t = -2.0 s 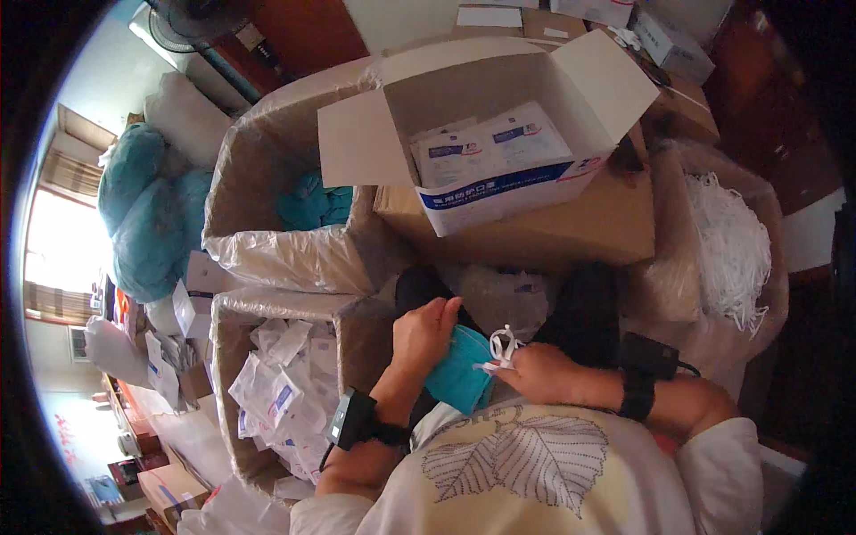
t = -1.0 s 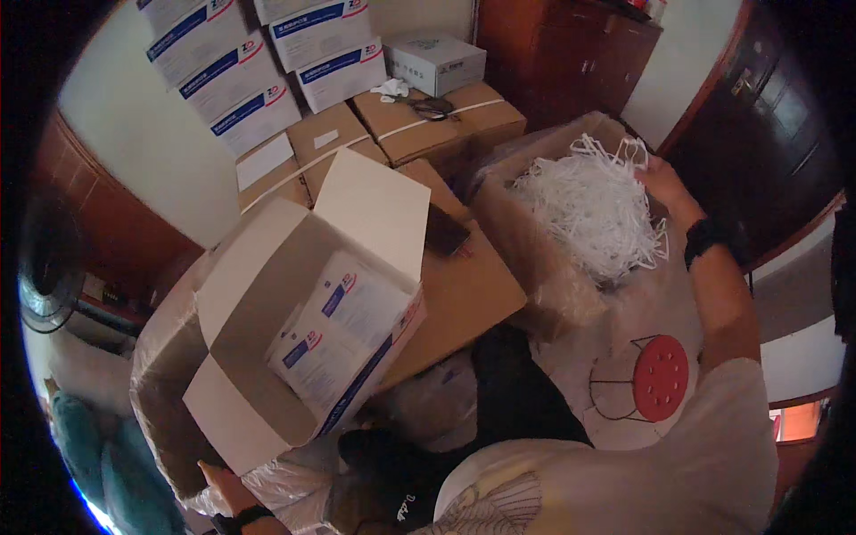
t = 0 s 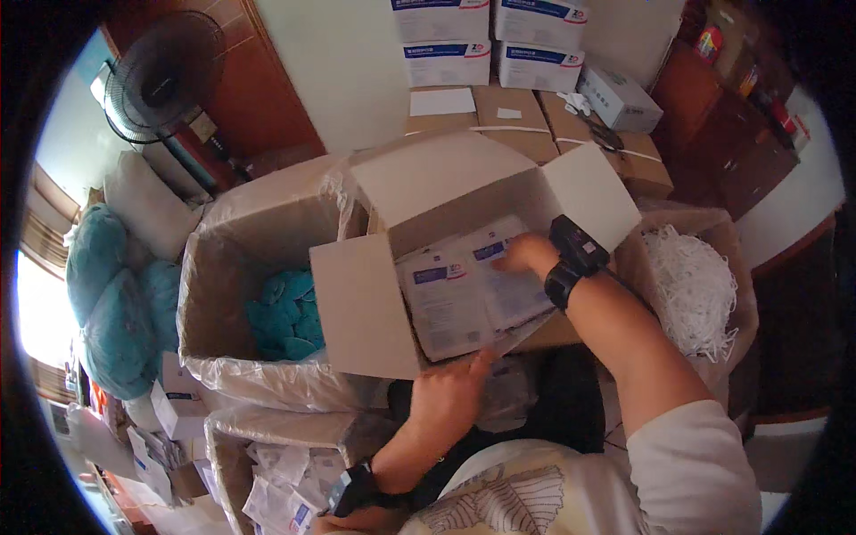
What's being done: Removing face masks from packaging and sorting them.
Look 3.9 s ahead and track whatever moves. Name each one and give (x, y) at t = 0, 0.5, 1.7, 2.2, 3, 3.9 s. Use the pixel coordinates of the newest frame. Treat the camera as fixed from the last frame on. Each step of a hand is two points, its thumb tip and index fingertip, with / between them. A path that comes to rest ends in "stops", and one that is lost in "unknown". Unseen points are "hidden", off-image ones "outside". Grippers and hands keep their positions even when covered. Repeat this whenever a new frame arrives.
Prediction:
stack of white mask packets: (443, 297) (490, 285) (438, 303) stops
left hand: (474, 379)/(492, 347) (478, 368)/(490, 339) (476, 352)/(484, 324) (471, 357)/(477, 328) (476, 350)/(480, 326) (484, 370)/(492, 341)
right hand: (494, 266)/(516, 252) (517, 256)/(528, 246) (520, 261)/(527, 251) (518, 258)/(527, 254) (512, 264)/(526, 255) (524, 276)/(535, 269)

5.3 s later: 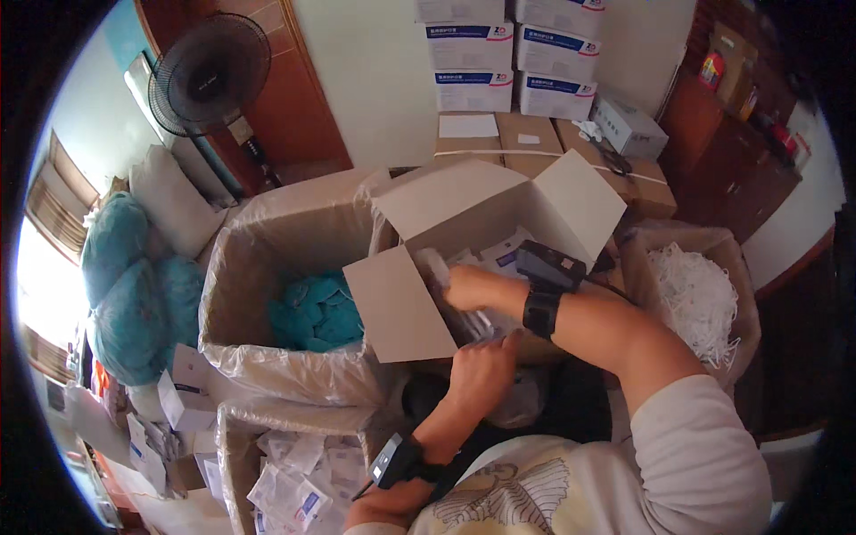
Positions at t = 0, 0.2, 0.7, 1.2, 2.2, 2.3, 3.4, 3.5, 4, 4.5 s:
open white and blue carton: (481, 257) (478, 258) (483, 267) (489, 276) stops
stack of white mask packets: (449, 292) (459, 290) (565, 306) (460, 410) (496, 477) (494, 478) (459, 451) (462, 448) (458, 460) (449, 480)
torn white packet strips: hidden hidden hidden hidden hidden hidden (518, 457) (519, 440) (521, 427) (309, 473)
left hand: (506, 354)/(512, 334) (506, 354)/(510, 334) (448, 326)/(449, 293) (413, 414)/(411, 391) (467, 442)/(464, 447) (466, 441)/(464, 448) (404, 418)/(407, 425) (410, 421)/(411, 426) (409, 444)/(410, 448) (421, 447)/(415, 441)
right hand: (442, 299)/(456, 291) (466, 296)/(469, 291) (567, 308)/(534, 256) (520, 417)/(516, 394) (487, 447)/(489, 437) (486, 447)/(488, 438) (543, 485)/(546, 474) (538, 461)/(537, 450) (530, 400)/(524, 398) (340, 475)/(321, 466)

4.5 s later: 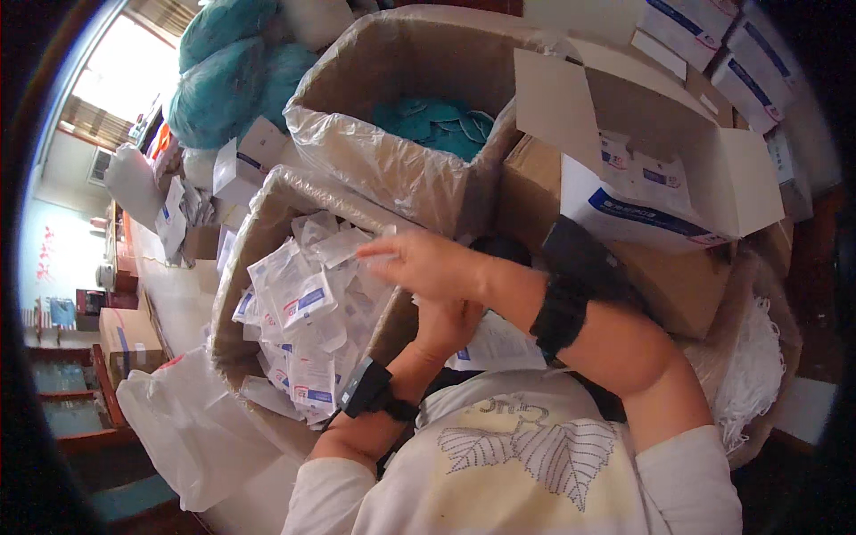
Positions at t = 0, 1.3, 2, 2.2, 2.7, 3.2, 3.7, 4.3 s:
stack of teal masks with straps: hidden (603, 374) (538, 372) (538, 371) (541, 374) (546, 376) (640, 361) (570, 399)
left hand: (479, 294)/(477, 283) (479, 290)/(476, 293) (491, 307)/(488, 304) (489, 309)/(487, 305) (492, 311)/(490, 309) (494, 305)/(491, 303) (479, 296)/(479, 293) (487, 294)/(488, 291)
right hand: (377, 268)/(360, 248) (623, 310)/(608, 313) (543, 314)/(546, 299) (543, 313)/(547, 296) (539, 318)/(545, 299) (538, 322)/(537, 312) (627, 290)/(614, 291) (544, 342)/(533, 331)

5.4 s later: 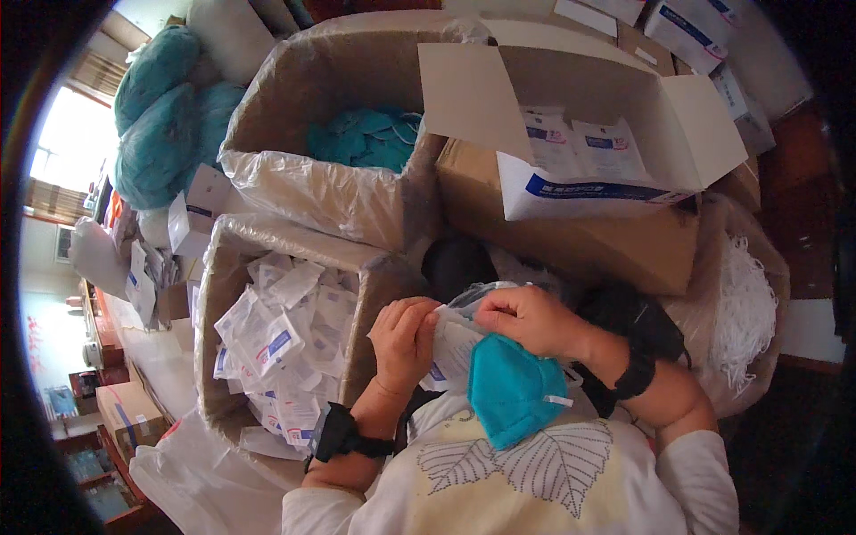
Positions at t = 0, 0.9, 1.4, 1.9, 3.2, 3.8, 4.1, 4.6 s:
stack of white mask packets: (452, 348) (453, 361) (298, 334) (286, 345) (285, 333) stops
stack of teal masks with straps: (515, 391) (522, 385) (547, 218) (538, 256) (567, 301) (472, 266) (467, 288) (479, 279)
left hand: (435, 314)/(434, 309) (443, 320)/(443, 317) (254, 307)/(259, 309) (298, 336)/(298, 339) (537, 295)/(542, 291) (458, 257)/(452, 248) (444, 254)/(433, 250) (478, 250)/(467, 249)
right hand: (483, 324)/(482, 321) (477, 336)/(482, 319) (601, 208)/(599, 212) (528, 250)/(521, 256) (600, 257)/(600, 251) (525, 317)/(525, 319) (504, 326)/(503, 332) (504, 296)/(503, 301)

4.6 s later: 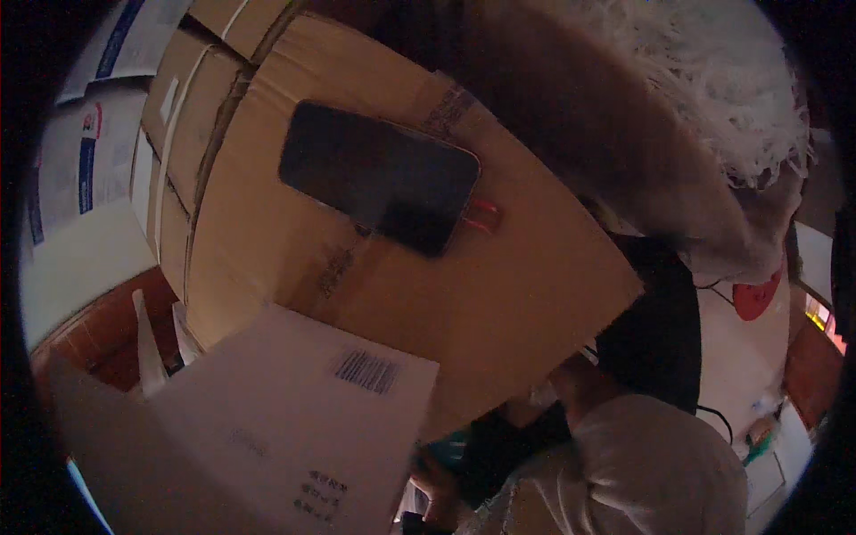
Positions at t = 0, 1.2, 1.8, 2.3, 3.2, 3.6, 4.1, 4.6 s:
stack of teal masks with straps: (452, 448) outside outside (524, 534) outside outside outside hidden
left hand: (424, 448)/(421, 443) outside outside/(512, 522) (500, 534)/(494, 519) outside outside outside outside
right hand: (498, 318)/(504, 317) (554, 528)/(538, 523) outside (520, 533)/(500, 523) outside outside unknown

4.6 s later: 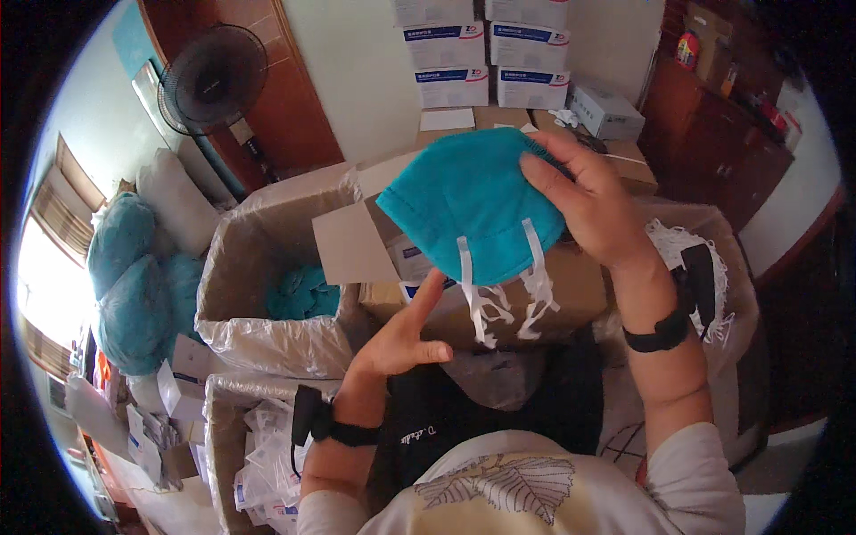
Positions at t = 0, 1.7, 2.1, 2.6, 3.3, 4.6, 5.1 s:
stack of teal masks with straps: (475, 206) (405, 354) (412, 340) (398, 351) (359, 352) (356, 355) (370, 359)
left hand: (455, 358)/(454, 271) (405, 329)/(422, 326) (400, 344)/(418, 348) (387, 350)/(405, 346) (343, 353)/(360, 345) (358, 359)/(374, 356) (383, 362)/(398, 355)
right hand: (528, 162)/(511, 149) (446, 357)/(439, 359) (438, 375)/(440, 364) (416, 382)/(423, 386) (372, 369)/(381, 372) (379, 395)/(378, 384) (404, 367)/(395, 375)

